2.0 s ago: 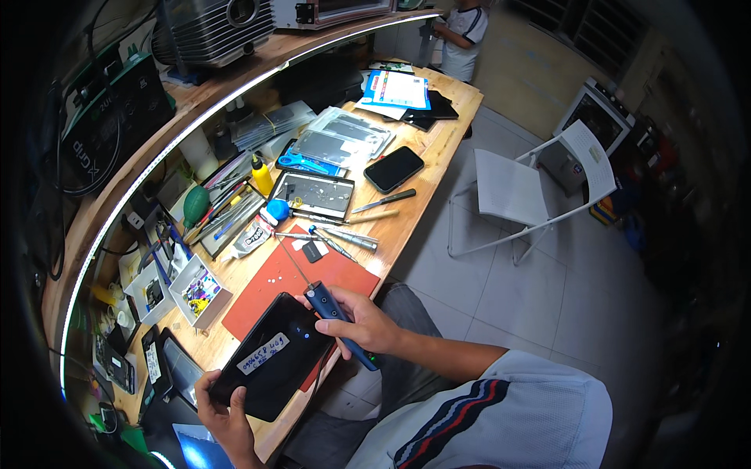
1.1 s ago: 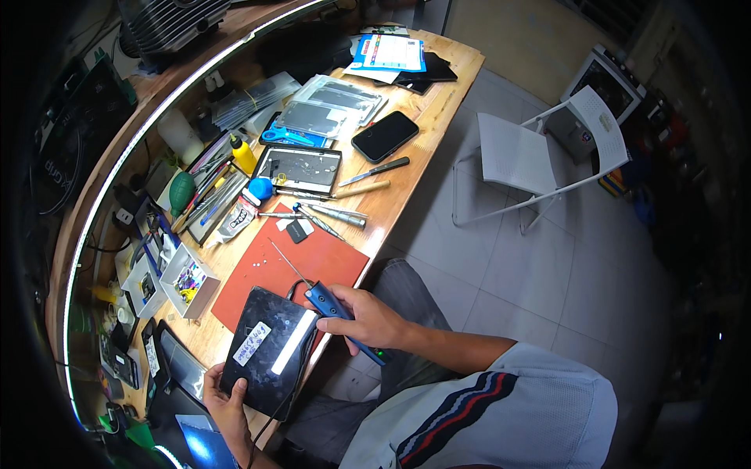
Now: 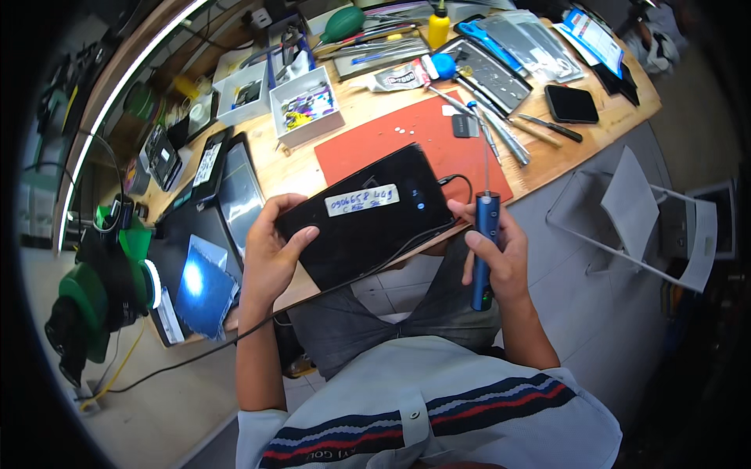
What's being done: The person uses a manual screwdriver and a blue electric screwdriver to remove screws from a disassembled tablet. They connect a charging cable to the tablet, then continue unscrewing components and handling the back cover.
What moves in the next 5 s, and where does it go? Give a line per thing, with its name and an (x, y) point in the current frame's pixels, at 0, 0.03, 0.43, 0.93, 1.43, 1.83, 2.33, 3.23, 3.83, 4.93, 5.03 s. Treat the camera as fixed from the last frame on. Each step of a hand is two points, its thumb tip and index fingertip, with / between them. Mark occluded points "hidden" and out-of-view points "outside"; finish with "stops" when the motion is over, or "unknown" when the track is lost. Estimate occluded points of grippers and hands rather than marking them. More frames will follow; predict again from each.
tablet screen panel with silver back: (366, 217) (366, 216) (369, 211) (373, 207) (372, 206) (372, 206) (372, 206) (368, 206) (369, 195) (383, 174) (391, 171)
blue electric screwdriver: (485, 246) (485, 246) (487, 243) (472, 257) (435, 295) (384, 39) (356, 64) stops
left hand: (315, 235)/(302, 204) (317, 233)/(303, 202) (320, 219)/(309, 189) (332, 226)/(316, 194) (323, 303)/(317, 303) (296, 279)/(292, 278) (305, 320)/(305, 311) (337, 285)/(311, 245) (302, 268)/(295, 252) (329, 251)/(328, 259) (329, 250)/(326, 258)
right hand: (468, 233)/(463, 206) (473, 233)/(467, 207) (474, 230)/(472, 203) (460, 278)/(454, 236) (444, 320)/(423, 279) (376, 55)/(394, 36) (356, 112)/(359, 87) (409, 244)/(353, 165) (417, 244)/(350, 155) (406, 256)/(347, 123) (414, 255)/(358, 115)

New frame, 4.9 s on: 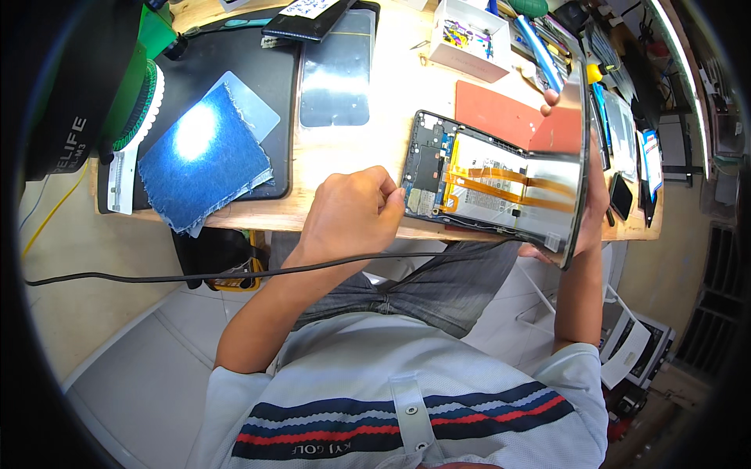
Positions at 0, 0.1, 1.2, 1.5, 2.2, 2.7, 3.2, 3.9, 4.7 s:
tablet screen panel with silver back: (563, 176) (567, 177) (588, 154) (588, 198) (564, 229) (544, 221) stops
blue electric screwdriver: (540, 56) (540, 56) (540, 56) (540, 56) (526, 45) (595, 106) (552, 305) (551, 307) (535, 340)
left hand: (399, 193)/(388, 200) (398, 193)/(386, 198) (504, 205)/(480, 87) (517, 276)/(554, 112) (500, 246)/(596, 191) (486, 240)/(575, 189) (473, 244)/(549, 160) (402, 309)/(402, 286) (530, 253)/(522, 250)
right hand: (512, 250)/(559, 110) (520, 253)/(567, 111) (539, 241)/(595, 111) (519, 253)/(603, 153) (516, 58)/(531, 49) (586, 104)/(581, 97) (563, 298)/(537, 286) (559, 299)/(541, 277) (535, 341)/(518, 321)

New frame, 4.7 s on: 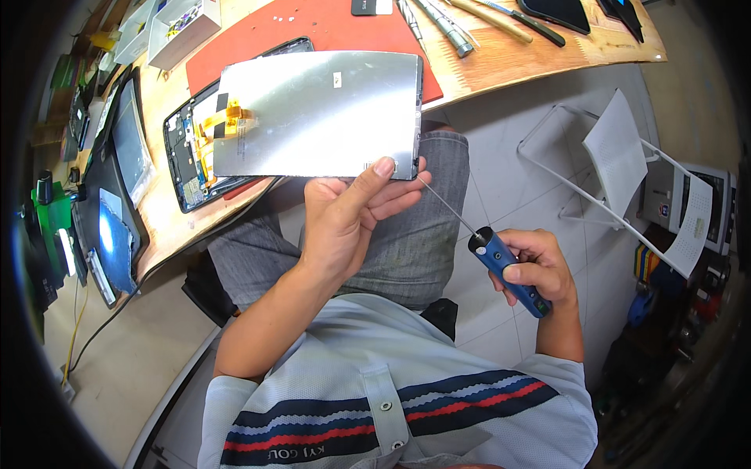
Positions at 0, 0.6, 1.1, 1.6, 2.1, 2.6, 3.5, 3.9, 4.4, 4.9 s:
blue electric screwdriver: (509, 272) (509, 267) (504, 260) (498, 252) (492, 242) (487, 229) (486, 206) (489, 196) (508, 204) (466, 247)
left hand: (383, 156)/(403, 154) (380, 168)/(401, 167) (381, 170)/(400, 170) (380, 176)/(401, 171) (383, 182)/(403, 176) (381, 185)/(401, 183) (385, 189)/(401, 184) (389, 194)/(403, 182) (391, 176)/(410, 156) (271, 253)/(276, 226)
right hand: (506, 275)/(477, 248) (503, 273)/(476, 247) (501, 264)/(474, 240) (497, 252)/(470, 229) (493, 241)/(465, 221) (490, 228)/(458, 209) (488, 204)/(459, 182) (494, 190)/(464, 173) (533, 189)/(497, 160) (499, 238)/(473, 193)

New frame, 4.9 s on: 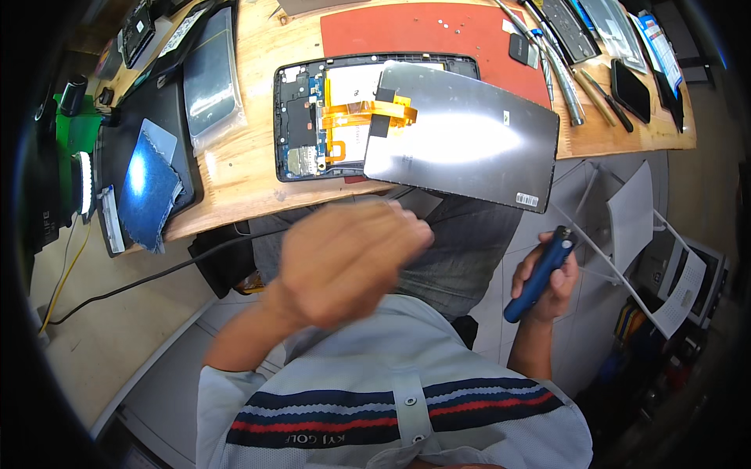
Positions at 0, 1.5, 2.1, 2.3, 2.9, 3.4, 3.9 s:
black tablet body: (352, 117) (352, 117) (352, 117) (352, 117) (311, 145) (316, 158) (362, 108)
tablet screen panel with silver back: (462, 135) (462, 135) (462, 135) (462, 132) (387, 255) (275, 275) (256, 129)
blue electric screwdriver: (540, 274) (495, 302) (476, 46) (470, 49) (486, 178) (454, 274) (476, 283)
left hand: (387, 249)/(418, 226) (308, 191)/(272, 131) (460, 227)/(470, 200) (467, 204)/(478, 189) (365, 235)/(376, 221) (252, 240)/(261, 226) (274, 85)/(279, 89)
right hand: (558, 271)/(538, 231) (492, 322)/(479, 272) (446, 64)/(455, 40) (434, 62)/(452, 48) (432, 158)/(448, 139) (438, 253)/(428, 227) (491, 256)/(453, 231)

